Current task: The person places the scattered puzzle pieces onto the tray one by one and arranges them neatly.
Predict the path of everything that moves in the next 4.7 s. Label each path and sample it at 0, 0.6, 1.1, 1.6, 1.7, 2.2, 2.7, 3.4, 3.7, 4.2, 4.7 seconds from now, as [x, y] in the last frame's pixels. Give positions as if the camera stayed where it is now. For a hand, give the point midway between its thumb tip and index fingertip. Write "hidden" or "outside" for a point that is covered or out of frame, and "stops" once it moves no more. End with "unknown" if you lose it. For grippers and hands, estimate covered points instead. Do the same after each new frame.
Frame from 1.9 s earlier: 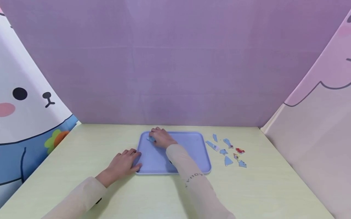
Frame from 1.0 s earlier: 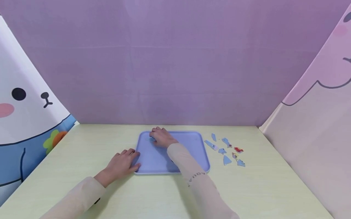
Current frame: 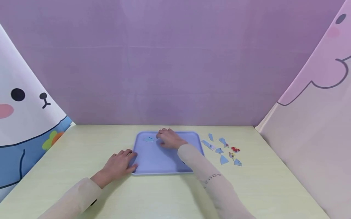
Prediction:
right hand: [157, 142] [165, 144] [175, 145] [184, 145] [186, 145] [197, 145] [206, 145] [208, 147] stops

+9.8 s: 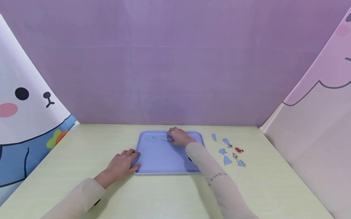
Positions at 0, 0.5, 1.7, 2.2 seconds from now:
right hand: [169, 139] [168, 139] [174, 138] [184, 136]

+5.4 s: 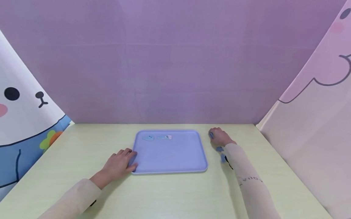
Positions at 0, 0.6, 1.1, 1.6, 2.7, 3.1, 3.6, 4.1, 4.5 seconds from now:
small plain blue puzzle piece: [212, 135] [212, 136] [213, 136] [212, 136] [212, 136] [211, 135] [208, 134] [202, 133] [196, 135]
right hand: [209, 137] [211, 137] [211, 138] [211, 138] [210, 138] [210, 138] [207, 136] [200, 135] [194, 137]

